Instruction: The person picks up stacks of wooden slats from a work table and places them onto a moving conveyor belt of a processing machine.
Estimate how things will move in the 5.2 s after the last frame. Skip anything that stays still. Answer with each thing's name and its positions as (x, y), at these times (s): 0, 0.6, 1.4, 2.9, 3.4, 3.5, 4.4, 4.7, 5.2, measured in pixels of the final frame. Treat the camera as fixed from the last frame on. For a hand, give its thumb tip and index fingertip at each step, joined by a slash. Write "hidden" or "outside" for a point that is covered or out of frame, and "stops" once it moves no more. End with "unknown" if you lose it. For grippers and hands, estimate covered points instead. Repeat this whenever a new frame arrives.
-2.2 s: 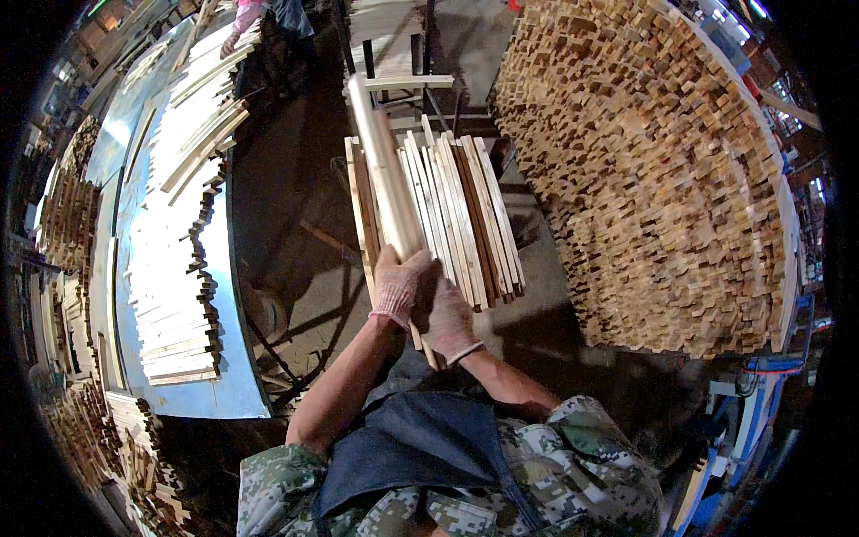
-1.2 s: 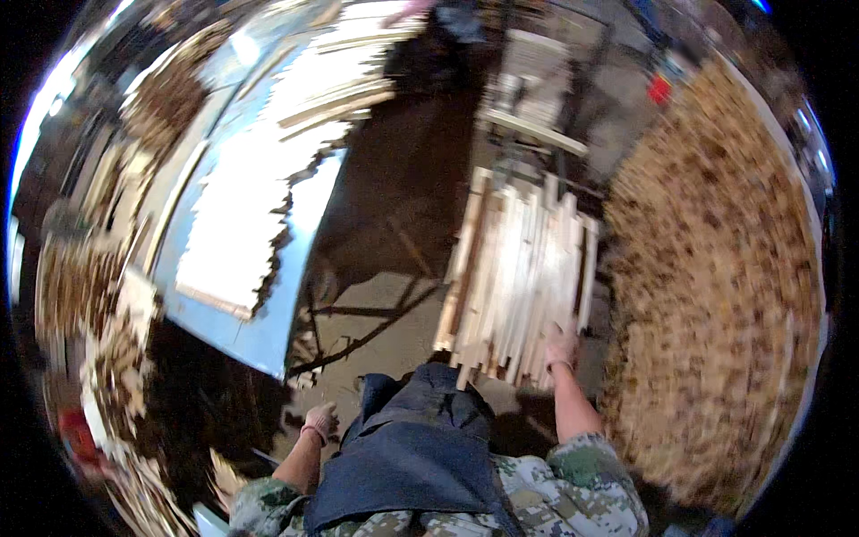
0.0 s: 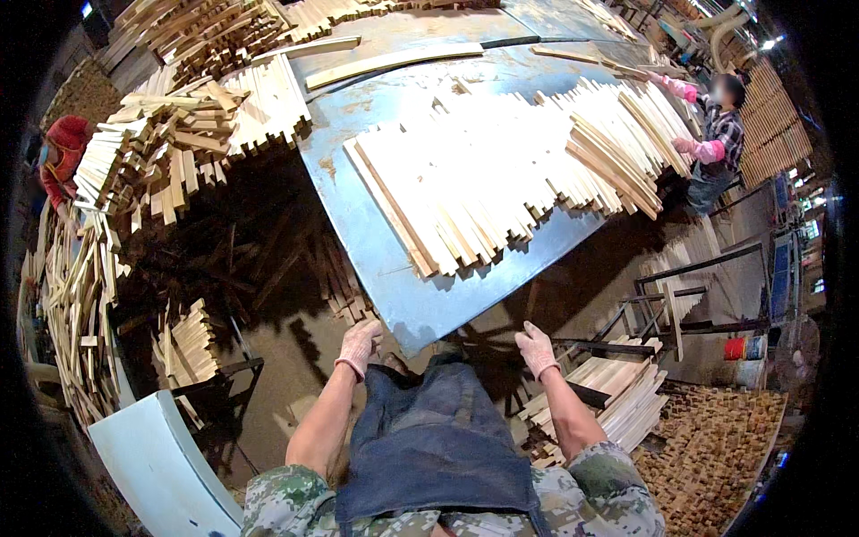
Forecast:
wide batch of pale wooden slats: (443, 188) (449, 192) (430, 189) (430, 297) (434, 299) (436, 299) (249, 425) outside outside
left hand: (377, 323)/(379, 325) (397, 237)/(388, 243) (361, 228)/(353, 235) (371, 321)/(371, 322) (379, 329)/(375, 324) (381, 330)/(377, 324) (286, 502)/(267, 477) outside outside
right hand: (521, 335)/(527, 323) (539, 225)/(554, 221) (516, 229)/(521, 226) (508, 297)/(504, 303) (505, 307)/(501, 308) (510, 307)/(505, 309) (345, 287)/(352, 293) (216, 438)/(231, 441) (211, 524)/(206, 508)

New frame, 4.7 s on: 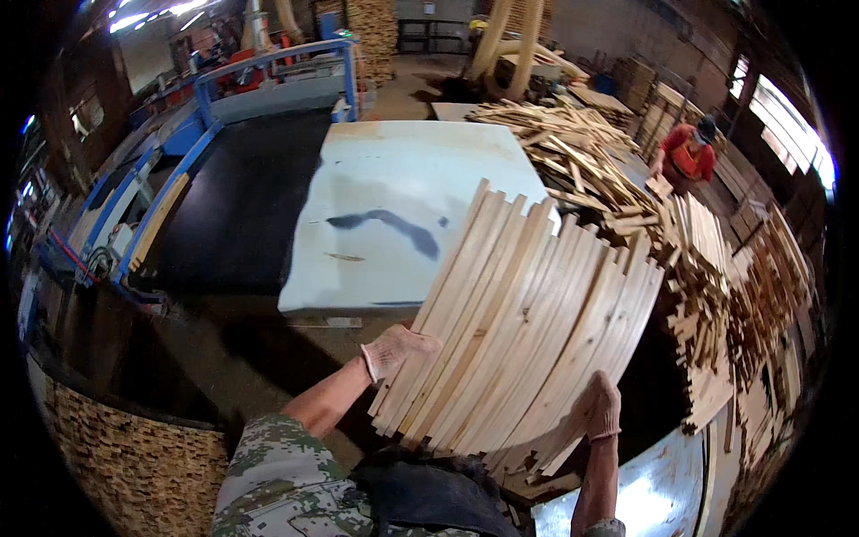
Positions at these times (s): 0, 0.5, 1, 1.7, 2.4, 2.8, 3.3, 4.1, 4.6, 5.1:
wide batch of pale wooden slats: (521, 333) (365, 236) (361, 192) (225, 178) (167, 194) (164, 185) (197, 199) (229, 188) hidden hidden
left hand: (433, 346)/(439, 341) (336, 259)/(336, 272) (332, 223)/(312, 226) (224, 225)/(205, 216) (177, 222)/(165, 215) (208, 201)/(201, 187) (223, 207)/(217, 196) (382, 338)/(398, 340) (454, 395)/(458, 397) (550, 373)/(549, 377)
right hand: (603, 375)/(594, 384) (474, 269)/(480, 268) (454, 231)/(460, 232) (305, 205)/(314, 202) (238, 212)/(265, 207) (228, 235)/(247, 218) (228, 285)/(241, 281) (411, 456)/(412, 451) (401, 479)/(395, 480) (476, 464)/(479, 467)

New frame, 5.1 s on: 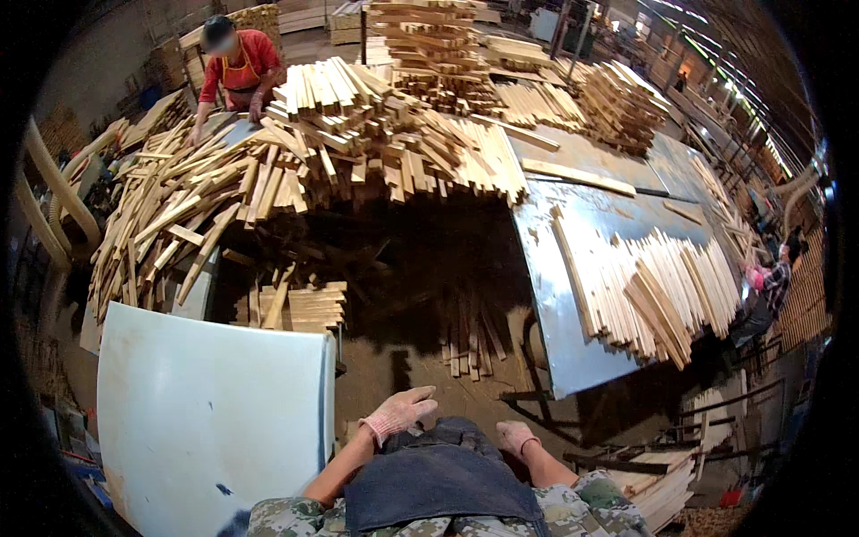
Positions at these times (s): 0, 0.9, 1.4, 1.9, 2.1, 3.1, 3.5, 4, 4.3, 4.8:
bundle of pale and brown wooden slats: (322, 83) (322, 83) (322, 83) (332, 83) (331, 84) (326, 91) (321, 92) (314, 103) (318, 91) (319, 73)
long tan wooden slat: hidden hidden hidden (374, 82) (374, 81) (366, 85) (355, 75) (349, 78) (349, 84) (323, 81)
left hand: (435, 404)/(432, 390) (338, 221)/(341, 220) (278, 123)/(266, 129) (295, 109)/(290, 114) (294, 113)/(288, 117) (294, 115)/(290, 118) (295, 121)/(288, 125) (294, 123)/(287, 130) (300, 108)/(286, 105) (346, 88)/(349, 95)
right hand: (500, 438)/(504, 434) (422, 115)/(422, 120) (382, 86)/(389, 102) (372, 93)/(377, 94) (370, 93)/(380, 94) (361, 88)/(368, 95) (359, 88)/(368, 85) (356, 84)/(362, 75) (355, 86)/(357, 78) (353, 93)/(348, 84)

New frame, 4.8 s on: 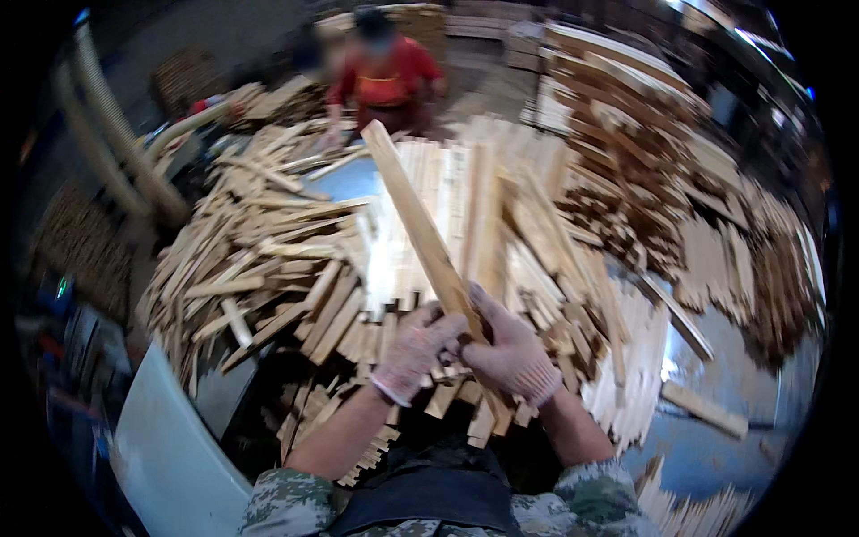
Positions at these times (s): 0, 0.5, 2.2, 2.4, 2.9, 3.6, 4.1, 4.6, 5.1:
bundle of pale and brown wooden slats: (436, 222) (436, 222) (453, 253) (464, 289) (479, 335) (479, 350) (483, 348) (451, 343) (348, 400)
long tan wooden slat: (432, 255) (195, 190) hidden hidden hidden hidden hidden hidden hidden
left hand: (458, 319)/(465, 314) (204, 224)/(227, 224) (399, 280)/(405, 287) (422, 330)/(409, 328) (419, 377)/(426, 376) (408, 371)/(413, 370) (421, 403)/(429, 398) (419, 431)/(385, 365) (396, 491)/(343, 452)
right hand: (462, 344)/(473, 288) (548, 307)/(550, 279) (509, 259)/(513, 242) (531, 311)/(530, 284) (564, 357)/(553, 353) (534, 355)/(520, 350) (528, 358)/(522, 351) (531, 356)/(532, 358) (436, 350)/(419, 338)

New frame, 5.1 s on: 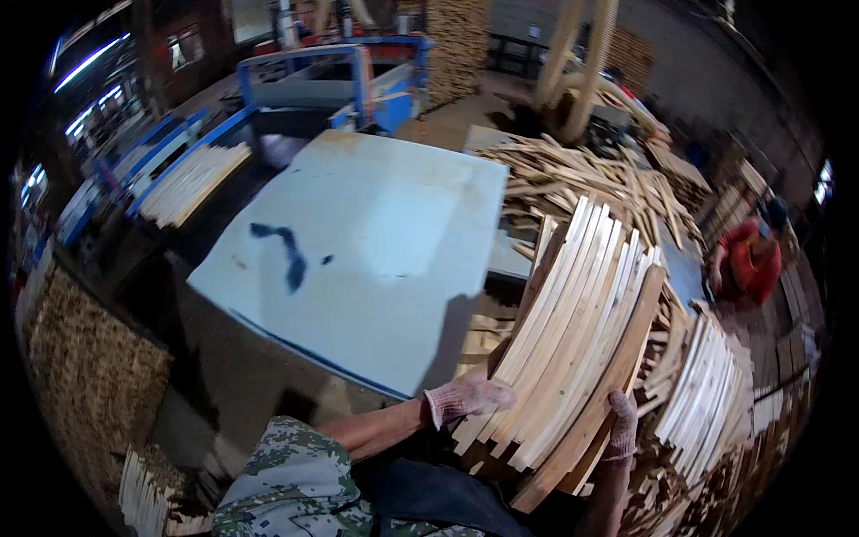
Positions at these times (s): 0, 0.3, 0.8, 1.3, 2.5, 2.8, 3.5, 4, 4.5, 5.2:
bundle of pale and brown wooden slats: (570, 342) (528, 362) (445, 341) (428, 324) (421, 312) (424, 314) (424, 313) (424, 313) (426, 311) (332, 295)
narrow batch of tan wooden slats: hidden (503, 472) (421, 423) (391, 379) (416, 311) stops
left hand: (508, 397)/(515, 349) (489, 407)/(482, 388) (415, 362)/(415, 358) (397, 334)/(390, 322) (401, 325)/(396, 300) (398, 319)/(393, 298) (398, 317)/(392, 291) (399, 318)/(393, 297) (407, 322)/(403, 296) (314, 308)/(311, 280)
right hand: (615, 391)/(609, 378) (575, 369)/(566, 363) (487, 347)/(486, 341) (449, 332)/(450, 323) (458, 324)/(477, 314) (475, 327)/(483, 314) (457, 319)/(476, 312) (454, 319)/(467, 317) (461, 320)/(464, 314) (368, 299)/(378, 303)

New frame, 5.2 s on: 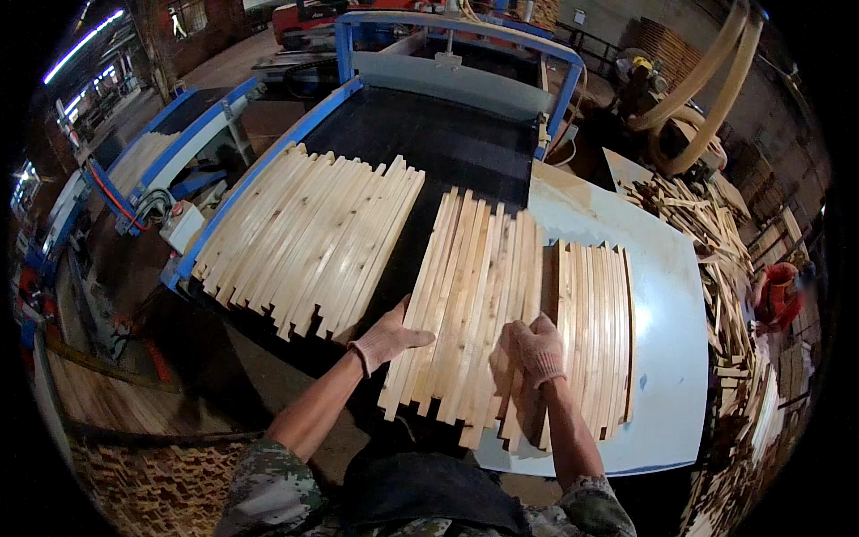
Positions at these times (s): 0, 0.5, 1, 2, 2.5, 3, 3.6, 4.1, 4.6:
bundle of pale and brown wooden slats: (470, 315) (451, 306) (438, 300) (429, 292) (413, 283) stops
narrow batch of tan wooden slats: (591, 336) (591, 336) (591, 336) (591, 336) (591, 336) (591, 336) (591, 336) (591, 336) (584, 406)
single pale wooden slat: hidden hidden (554, 342) (523, 324) (493, 312) hidden hidden hidden hidden
left hand: (436, 339)/(425, 300) (416, 307)/(402, 272) (393, 308)/(385, 269) (396, 310)/(387, 272) (350, 285)/(339, 252) (190, 228)/(165, 215) (179, 299)/(176, 284) (276, 452)/(301, 446) (434, 492)/(451, 477)
right hand: (516, 325)/(526, 332) (499, 318)/(508, 325) (496, 321)/(519, 306) (524, 352)/(543, 326) (512, 313)/(526, 302) (530, 317)/(547, 302) (499, 369)/(528, 357) (479, 427)/(513, 401) (536, 440)/(562, 426)

